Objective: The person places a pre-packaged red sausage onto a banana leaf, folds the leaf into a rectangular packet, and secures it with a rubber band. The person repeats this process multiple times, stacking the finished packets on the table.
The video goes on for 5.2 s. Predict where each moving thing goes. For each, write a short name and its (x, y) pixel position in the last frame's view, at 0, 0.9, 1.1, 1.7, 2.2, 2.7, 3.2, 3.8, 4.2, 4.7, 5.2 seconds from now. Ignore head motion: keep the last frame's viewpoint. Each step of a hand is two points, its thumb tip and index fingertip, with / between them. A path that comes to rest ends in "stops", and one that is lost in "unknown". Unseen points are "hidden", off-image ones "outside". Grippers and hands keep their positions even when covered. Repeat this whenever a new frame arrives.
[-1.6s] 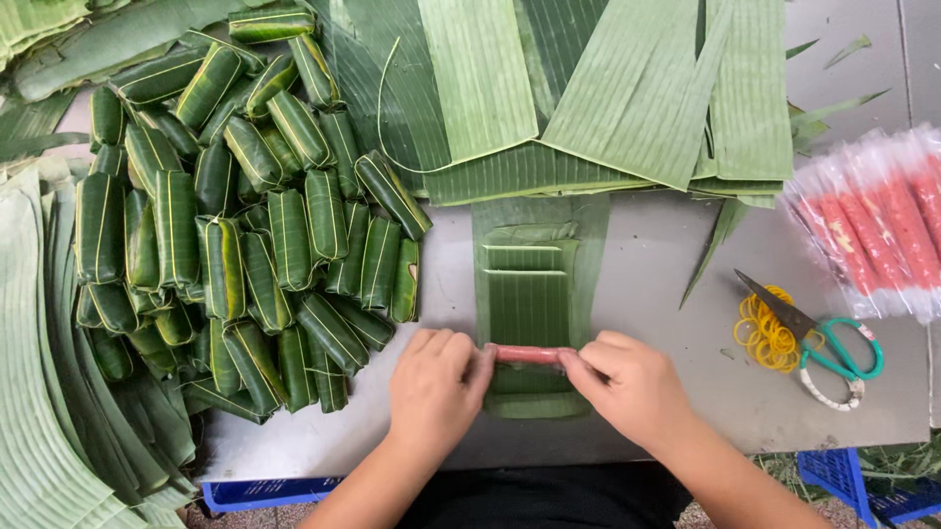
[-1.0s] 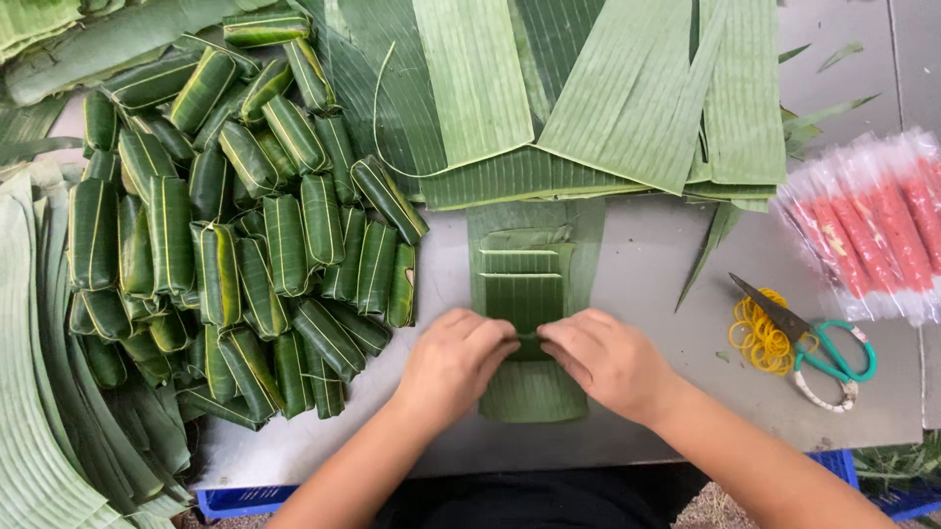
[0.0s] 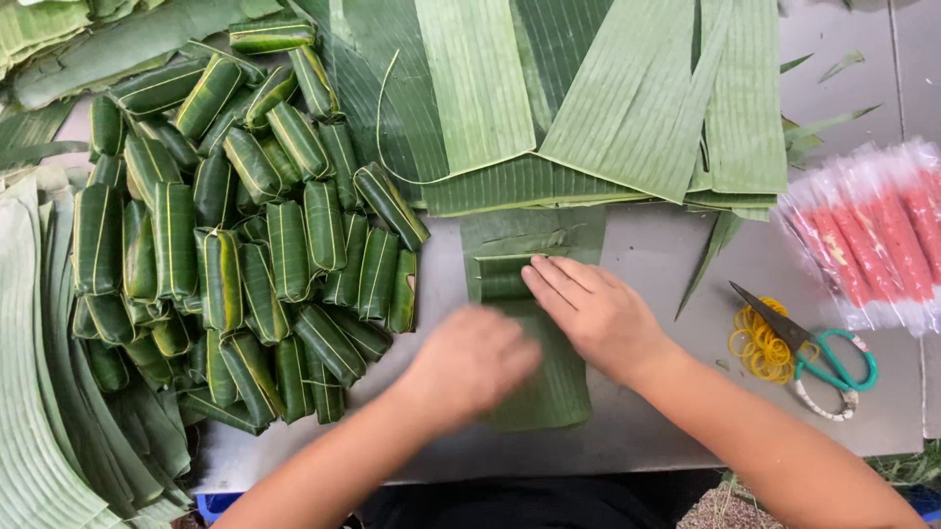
banana leaf wrap (packet): (507, 278) (519, 344) (531, 339) (522, 322) (522, 305) (523, 326) (528, 385) (533, 355) (522, 388) (552, 404) (568, 431)
left hand: (516, 379)/(525, 347) (516, 337)/(507, 326) (523, 358)/(520, 344) (510, 343)/(510, 313) (509, 328)/(506, 296) (515, 349)/(514, 300) (526, 373)/(544, 343) (545, 416)/(541, 320) (529, 422)/(567, 368) (536, 466)/(535, 338) (556, 482)/(565, 359)
right hand: (553, 308)/(532, 270) (545, 376)/(538, 341) (543, 371)/(538, 333) (543, 338)/(532, 311) (550, 340)/(525, 310) (559, 334)/(548, 296) (541, 440)/(536, 362) (555, 419)/(533, 349) (549, 422)/(534, 406) (570, 360)/(552, 332) (582, 366)/(553, 362)

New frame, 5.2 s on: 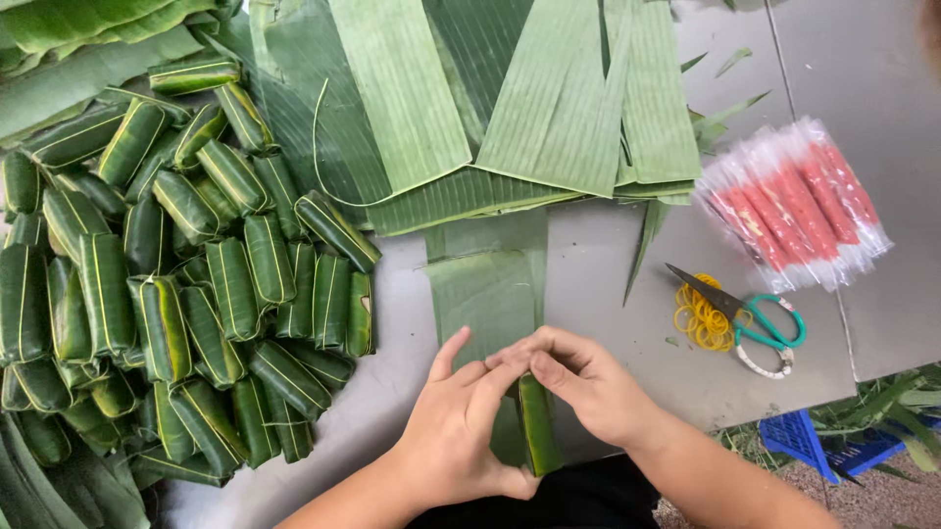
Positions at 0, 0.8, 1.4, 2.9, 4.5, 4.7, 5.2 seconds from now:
banana leaf wrap (packet): (537, 423) (504, 417) (510, 412) (462, 404) hidden (176, 255) (176, 255)
yellow rubber band: hidden hidden (519, 333) (492, 420) hidden hidden hidden
pale banana leaf strip with loose fiber: (400, 91) (400, 91) (400, 91) (400, 91) (77, 271) (325, 258) outside
wide banana leaf strip: (553, 97) (553, 97) (553, 97) (553, 97) (515, 157) (390, 271) (423, 313)
left hand: (531, 475)/(522, 353) (504, 479)/(496, 352) (506, 462)/(487, 340) (483, 480)/(461, 324) (168, 271)/(225, 234) (327, 274)/(379, 250) unknown
right hand: (541, 358)/(515, 359) (697, 314)/(703, 305) (525, 359)/(513, 362) (493, 379)/(461, 356) (562, 246)/(530, 216) (473, 346)/(425, 331) (796, 1)/outside

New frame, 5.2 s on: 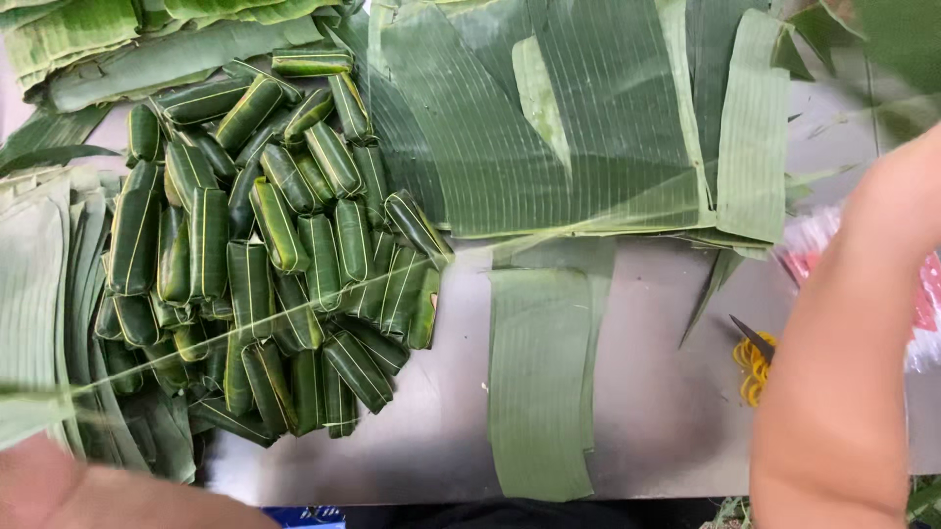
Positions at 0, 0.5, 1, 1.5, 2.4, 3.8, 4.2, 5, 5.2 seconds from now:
pale banana leaf strip with loose fiber: (900, 59) (643, 40) (628, 97) stops
wide banana leaf strip: (496, 321) (520, 366) (544, 411) (548, 414) (434, 299) (534, 326) (534, 326) (532, 315) (529, 315)
right hand: (932, 83)/outside (607, 122)/(631, 48) (564, 410)/(524, 375) (596, 338)/(595, 327) (718, 515)/(741, 523) (562, 390)/(551, 379) (567, 376)/(572, 387) (560, 375)/(553, 348) (557, 372)/(552, 343)

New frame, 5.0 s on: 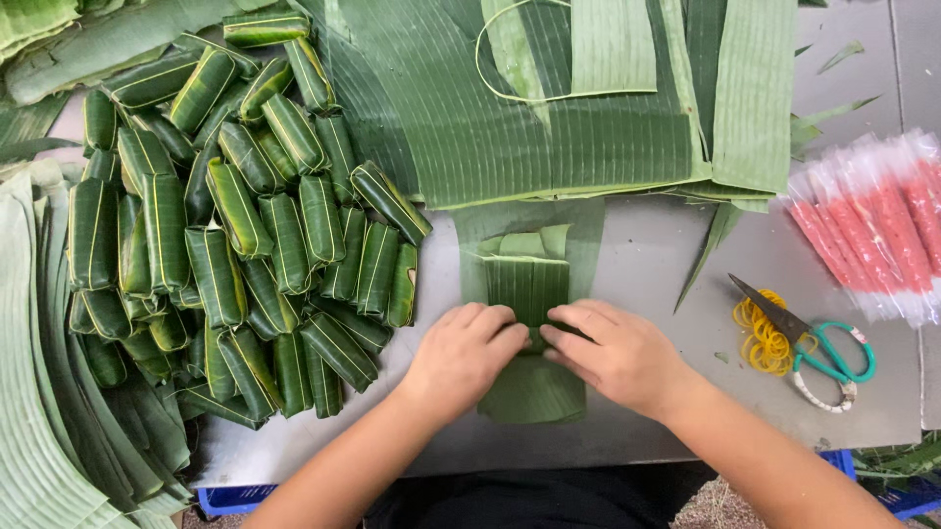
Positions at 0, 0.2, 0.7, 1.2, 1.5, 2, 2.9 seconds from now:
wide banana leaf strip: (526, 294) (523, 294) (517, 279) (502, 320) (517, 371) (525, 351) (524, 325)
gray-green banana leaf sheet: (532, 389) (532, 389) (532, 389) (546, 385) (533, 399) (524, 362) (524, 332)
left hand: (514, 357)/(521, 329) (512, 358)/(512, 330) (506, 310)/(502, 290) (517, 437)/(526, 394) (502, 406)/(513, 380) (514, 374)/(511, 350) (518, 340)/(513, 314)
right hand: (556, 358)/(547, 329) (553, 353)/(547, 324) (537, 309)/(530, 280) (530, 339)/(518, 305) (535, 407)/(527, 348) (534, 385)/(525, 347) (543, 345)/(537, 313)

